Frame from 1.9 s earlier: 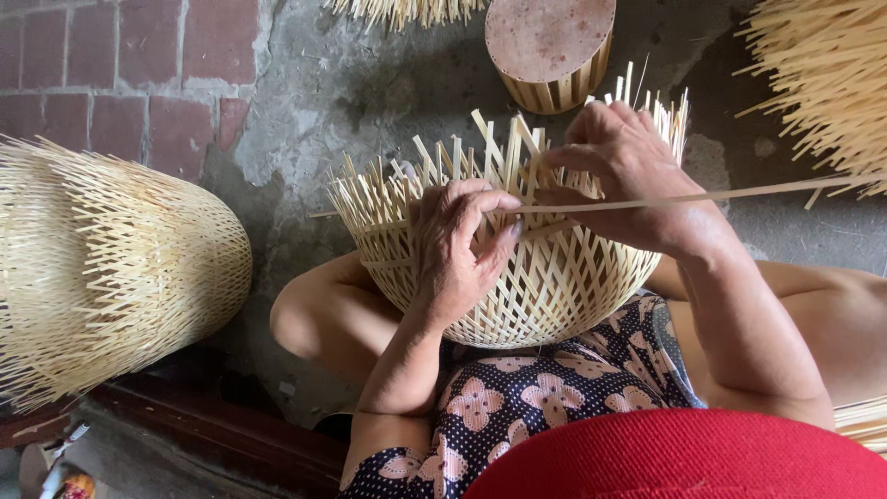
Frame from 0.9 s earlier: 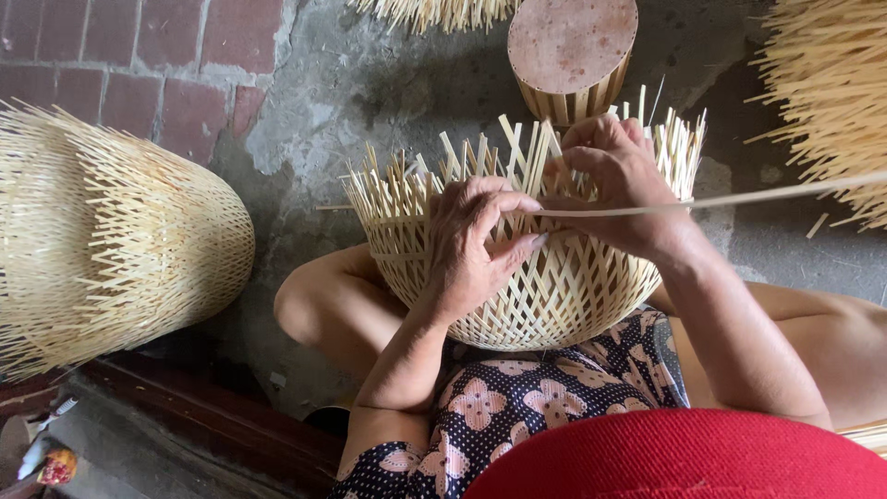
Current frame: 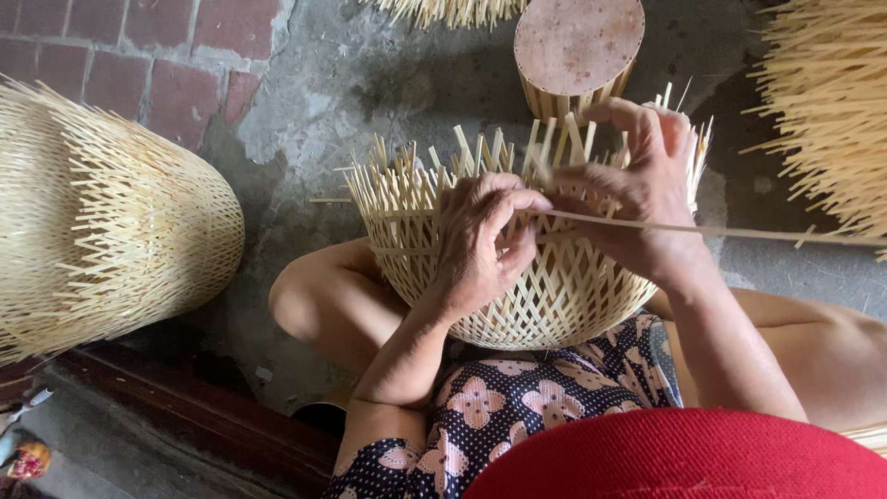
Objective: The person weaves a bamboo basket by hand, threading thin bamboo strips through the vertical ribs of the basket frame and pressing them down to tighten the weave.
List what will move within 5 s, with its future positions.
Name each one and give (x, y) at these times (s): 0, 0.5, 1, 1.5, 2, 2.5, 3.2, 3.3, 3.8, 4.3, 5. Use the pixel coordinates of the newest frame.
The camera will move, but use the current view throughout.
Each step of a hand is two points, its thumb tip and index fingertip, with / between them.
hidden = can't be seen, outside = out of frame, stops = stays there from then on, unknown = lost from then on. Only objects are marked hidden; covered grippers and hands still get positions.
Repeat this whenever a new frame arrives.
long thin bamboo strip: (707, 230) (710, 255) (666, 187) (637, 194) (676, 190) (657, 245) (646, 264) (661, 265) (678, 285) (586, 280) (731, 129)
left hand: (526, 227)/(534, 207) (530, 226)/(528, 209) (530, 216)/(529, 199) (526, 199)/(514, 202) (545, 220)/(538, 189) (566, 230)/(551, 214) (559, 228)/(554, 216) (561, 229)/(554, 216) (566, 224)/(550, 216) (548, 216)/(544, 209) (547, 215)/(545, 199)
right hand: (544, 220)/(552, 198) (532, 227)/(545, 196) (554, 229)/(569, 213) (580, 210)/(583, 202) (603, 213)/(620, 208) (600, 218)/(605, 194) (553, 211)/(554, 176) (553, 208)/(556, 179) (565, 213)/(566, 203) (565, 220)/(562, 199) (577, 204)/(580, 178)

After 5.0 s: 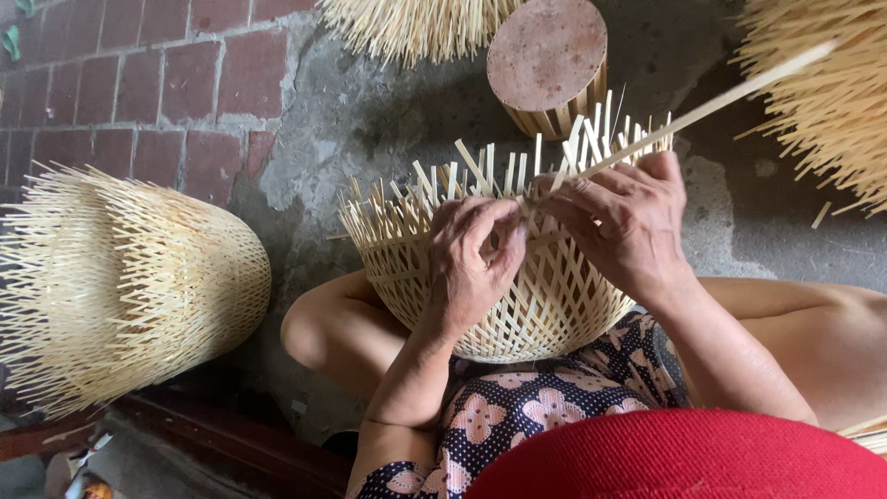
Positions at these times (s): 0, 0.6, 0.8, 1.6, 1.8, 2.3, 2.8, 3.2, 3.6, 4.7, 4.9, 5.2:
partly woven bamboo basket: (507, 254) (512, 255) (516, 252) (535, 244) (536, 246) (534, 245) (529, 246) (530, 247) (524, 240) (525, 248) stops
long thin bamboo strip: (679, 123) (619, 174) (620, 178) (627, 179) (628, 177) (624, 178) (633, 175) (639, 170) (632, 166) (623, 186) stops
left hand: (520, 226)/(513, 211) (511, 207)/(505, 208) (510, 203)/(492, 180) (573, 266)/(554, 212) (574, 270)/(558, 220) (541, 205)/(527, 205) (541, 203)/(520, 214) (543, 204)/(524, 210) (547, 202)/(530, 209) (539, 204)/(518, 214) (537, 200)/(515, 199) (521, 264)/(494, 222)
right hand: (543, 213)/(541, 188) (558, 200)/(574, 192) (565, 204)/(575, 203) (569, 209)/(579, 206) (573, 208)/(578, 206) (572, 214)/(574, 213) (551, 248)/(544, 234) (546, 252)/(538, 240) (548, 264)/(541, 246) (566, 226)/(565, 219) (566, 219)/(569, 214) (571, 221)/(573, 211)

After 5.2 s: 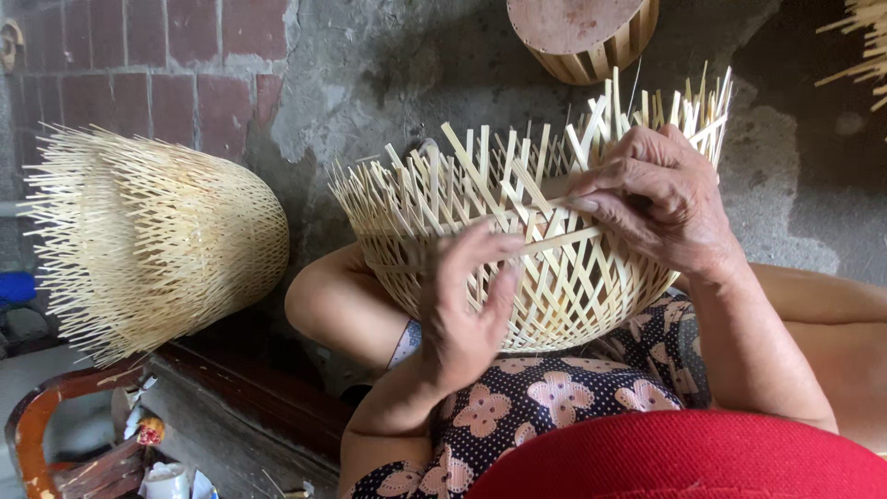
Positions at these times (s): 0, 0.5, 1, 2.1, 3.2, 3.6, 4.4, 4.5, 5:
partly woven bamboo basket: (527, 234) (527, 234) (523, 234) (513, 232) (506, 239) (501, 243) (505, 242) (508, 240) (517, 242)
long thin bamboo strip: (640, 169) (641, 171) (632, 173) (624, 168) (611, 177) (607, 180) (609, 178) (611, 178) (617, 179)
left hand: (515, 258)/(482, 215) (547, 325)/(495, 257) (545, 332)/(507, 260) (532, 312)/(510, 260) (461, 206)/(454, 192) (455, 195)/(437, 183) (483, 193)/(458, 167) (497, 187)/(480, 177) (510, 190)/(493, 174)
right hand: (579, 205)/(582, 193) (580, 213)/(586, 196) (568, 234)/(560, 209) (573, 208)/(571, 187) (566, 226)/(549, 196) (566, 220)/(550, 190) (565, 220)/(549, 189) (565, 221)/(548, 192) (559, 223)/(543, 198)

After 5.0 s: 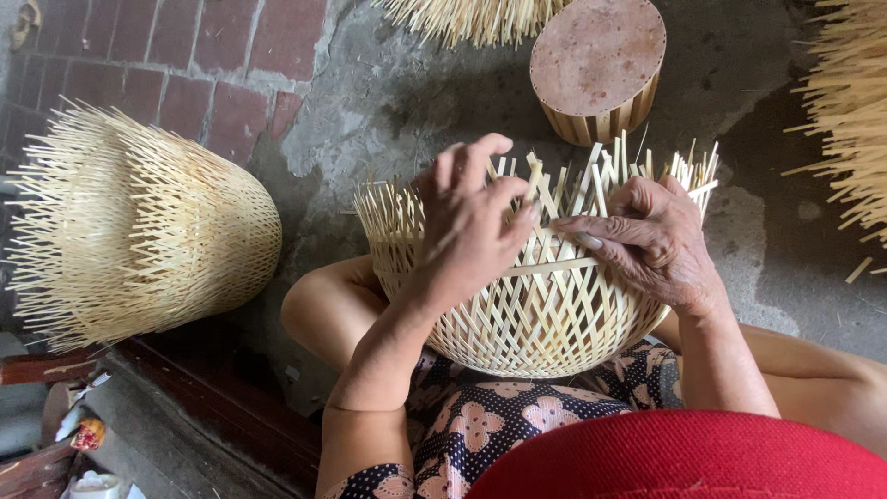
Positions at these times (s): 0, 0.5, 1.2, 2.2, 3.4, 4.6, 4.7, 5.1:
partly woven bamboo basket: (534, 263) (538, 259) (542, 259) (544, 257) (555, 259) (551, 258) stops
long thin bamboo strip: (635, 216) (645, 214) (641, 219) (682, 214) (719, 211) (724, 233) (719, 224) (737, 258)
left hand: (533, 216)/(519, 198) (545, 222)/(528, 202) (544, 233)/(525, 176) (579, 277)/(561, 220) (577, 280)/(565, 222) (573, 278)/(555, 217) (574, 279)/(557, 217) (576, 281)/(568, 222)
right hand: (576, 251)/(565, 225) (574, 249)/(564, 226) (591, 243)/(587, 225) (717, 227)/(709, 218) (601, 256)/(609, 228) (579, 243)/(605, 244) (587, 244)/(611, 238) (610, 252)/(615, 251)

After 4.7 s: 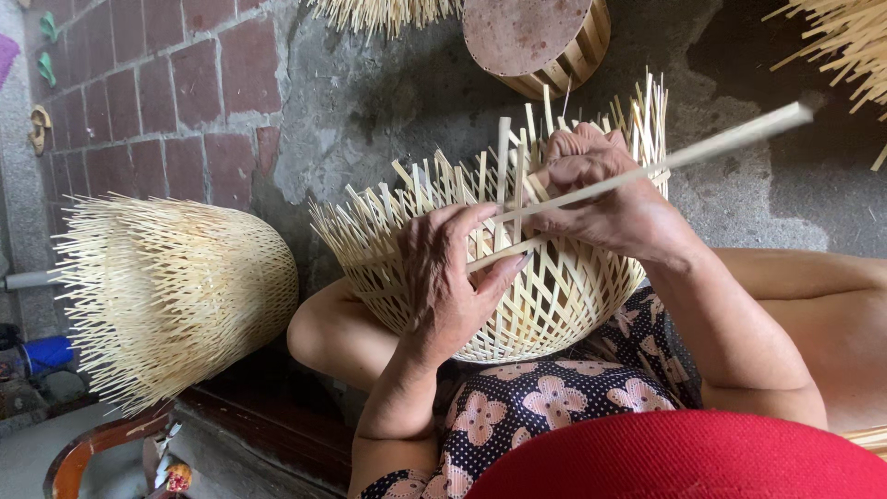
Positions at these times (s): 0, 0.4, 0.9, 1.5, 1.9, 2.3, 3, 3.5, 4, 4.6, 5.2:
long thin bamboo strip: (651, 169) (673, 202) (643, 151) (575, 195) (570, 191) (569, 185) (568, 184) (593, 176) (582, 179) (583, 183) (581, 192)
left hand: (528, 259)/(485, 206) (530, 260)/(498, 208) (530, 262)/(504, 214) (531, 258)/(492, 205) (519, 254)/(481, 215) (499, 279)/(472, 224) (499, 277)/(479, 222) (507, 299)/(468, 258) (505, 318)/(478, 266) (510, 301)/(467, 261) (533, 278)/(476, 230)
right hand: (530, 222)/(555, 208) (549, 226)/(556, 223) (593, 178)/(606, 134) (596, 189)/(608, 199) (572, 193)/(586, 195) (588, 185)/(593, 194) (584, 175)/(595, 185) (548, 222)/(552, 206) (526, 258)/(511, 240) (540, 236)/(544, 226) (588, 203)/(605, 181)

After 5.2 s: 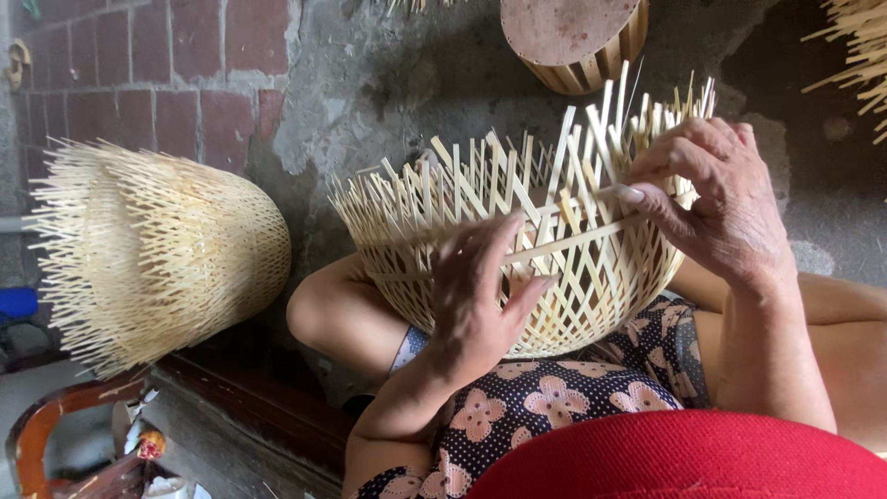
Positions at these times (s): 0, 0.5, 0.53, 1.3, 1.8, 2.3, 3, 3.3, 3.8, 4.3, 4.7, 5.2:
partly woven bamboo basket: (524, 238) (530, 232) (528, 232) (523, 232) (550, 238) (550, 233) (504, 245) (504, 245) (505, 253) (506, 253) (502, 255) (510, 254)
long thin bamboo strip: (617, 191) (625, 194) (624, 194) (647, 184) (635, 195) (634, 192) (584, 205) (584, 205) (596, 208) (604, 219) (588, 214) (592, 217)
left hand: (554, 273)/(509, 219) (571, 255)/(528, 202) (570, 255)/(528, 202) (370, 239)/(360, 225) (410, 224)/(416, 212) (380, 239)/(365, 220) (471, 338)/(458, 314) outside (492, 251)/(473, 231) (498, 248)/(470, 221) (499, 250)/(471, 223) (519, 266)/(477, 225)
right hand: (618, 204)/(637, 182) (646, 188)/(639, 199) (641, 190)/(638, 201) (714, 122)/(686, 123) (722, 115)/(710, 133) (748, 131)/(742, 106) (833, 196)/(811, 198) (774, 207)/(760, 217) (535, 233)/(533, 198) (508, 225)/(516, 204) (610, 203)/(618, 200) (569, 235)/(584, 217)

